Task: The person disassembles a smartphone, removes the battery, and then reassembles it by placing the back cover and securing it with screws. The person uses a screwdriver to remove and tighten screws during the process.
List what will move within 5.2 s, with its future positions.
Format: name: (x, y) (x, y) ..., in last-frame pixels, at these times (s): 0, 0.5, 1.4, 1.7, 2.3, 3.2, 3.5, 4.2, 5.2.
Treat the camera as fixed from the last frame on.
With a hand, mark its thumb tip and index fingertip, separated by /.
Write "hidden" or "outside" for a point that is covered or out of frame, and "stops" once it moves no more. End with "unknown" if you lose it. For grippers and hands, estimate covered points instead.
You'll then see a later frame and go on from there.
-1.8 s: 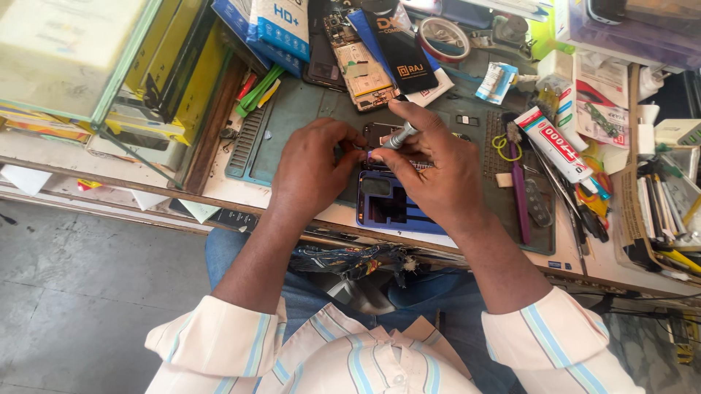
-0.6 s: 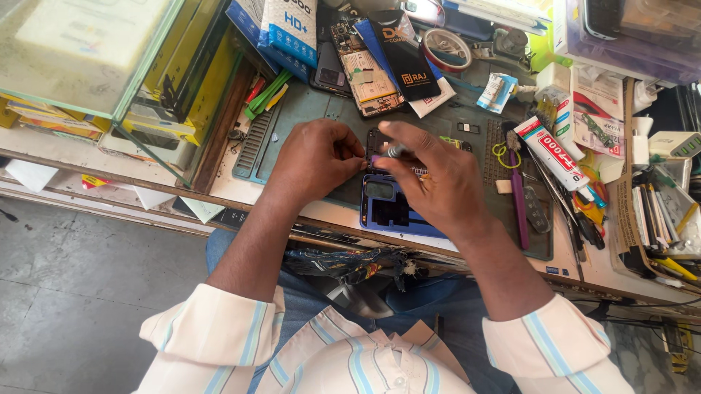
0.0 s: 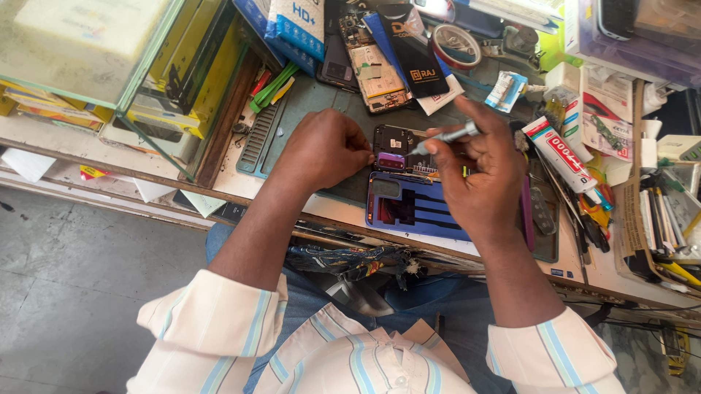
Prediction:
silver precision screwdriver: (444, 139) (464, 153) (492, 159) (491, 163) (495, 164) (493, 171) (473, 158) (460, 151) (441, 146)
left hand: (368, 158)/(361, 150) (370, 165)/(360, 157) (317, 110)/(314, 105) (326, 113)/(328, 106) (329, 107)/(327, 104) (349, 113)/(342, 113) (388, 157)/(385, 147) (387, 161)/(393, 160) (385, 160)/(391, 162)
right hand: (434, 143)/(462, 103) (455, 155)/(489, 123) (482, 163)/(522, 133) (481, 166)/(521, 137) (486, 168)/(525, 138) (483, 174)/(523, 142) (467, 163)/(508, 123) (457, 157)/(489, 114) (435, 155)/(462, 110)

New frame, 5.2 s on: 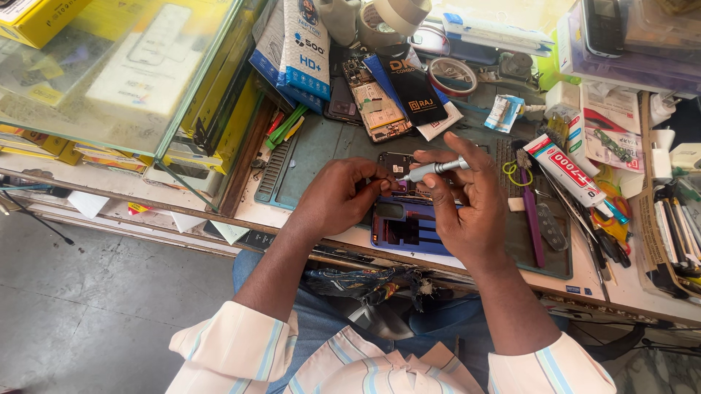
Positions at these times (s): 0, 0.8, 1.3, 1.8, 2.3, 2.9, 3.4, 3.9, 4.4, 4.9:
silver precision screwdriver: (432, 170) (420, 162) (404, 133) (398, 130) (393, 127) (398, 124) (407, 130) (399, 129) (397, 131) (400, 123)
left hand: (385, 185)/(392, 186) (382, 178)/(392, 167) (366, 171)/(360, 162) (370, 174)/(362, 161) (338, 152)/(343, 130) (339, 148)/(336, 142) (338, 147)/(339, 146) (344, 149)/(338, 146) (349, 145)/(346, 144) (353, 142)/(355, 146)
right hand: (427, 178)/(446, 137) (414, 170)/(432, 124) (397, 143)/(400, 96) (387, 143)/(390, 94) (377, 142)/(381, 88) (385, 138)/(385, 87) (388, 142)/(391, 90) (380, 143)/(385, 88) (388, 146)/(387, 94) (390, 133)/(406, 76)

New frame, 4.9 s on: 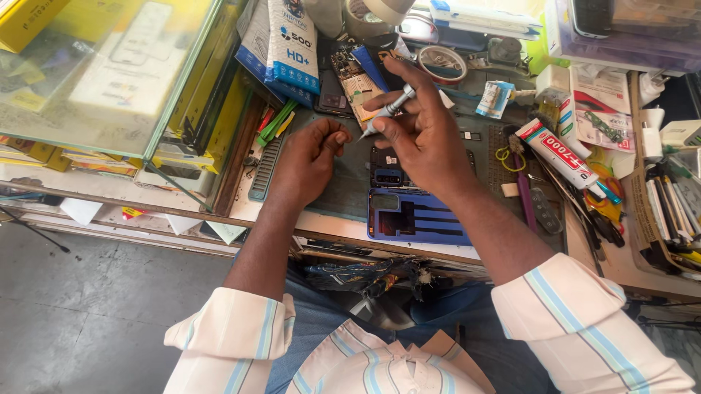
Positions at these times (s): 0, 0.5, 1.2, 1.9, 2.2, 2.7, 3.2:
silver precision screwdriver: (387, 112) (380, 110) (379, 113) (394, 141) (391, 145) (381, 140) (381, 136)
left hand: (341, 134)/(344, 137) (343, 135)/(345, 142) (343, 139)/(347, 143) (357, 161)/(356, 141) (326, 128)/(328, 128) (322, 129)/(324, 128) (321, 131)/(322, 130)
right hand: (378, 123)/(391, 63) (373, 119)/(387, 58) (372, 126)/(380, 71) (387, 156)/(382, 101) (382, 161)/(375, 109) (372, 159)/(364, 102) (368, 157)/(361, 102)

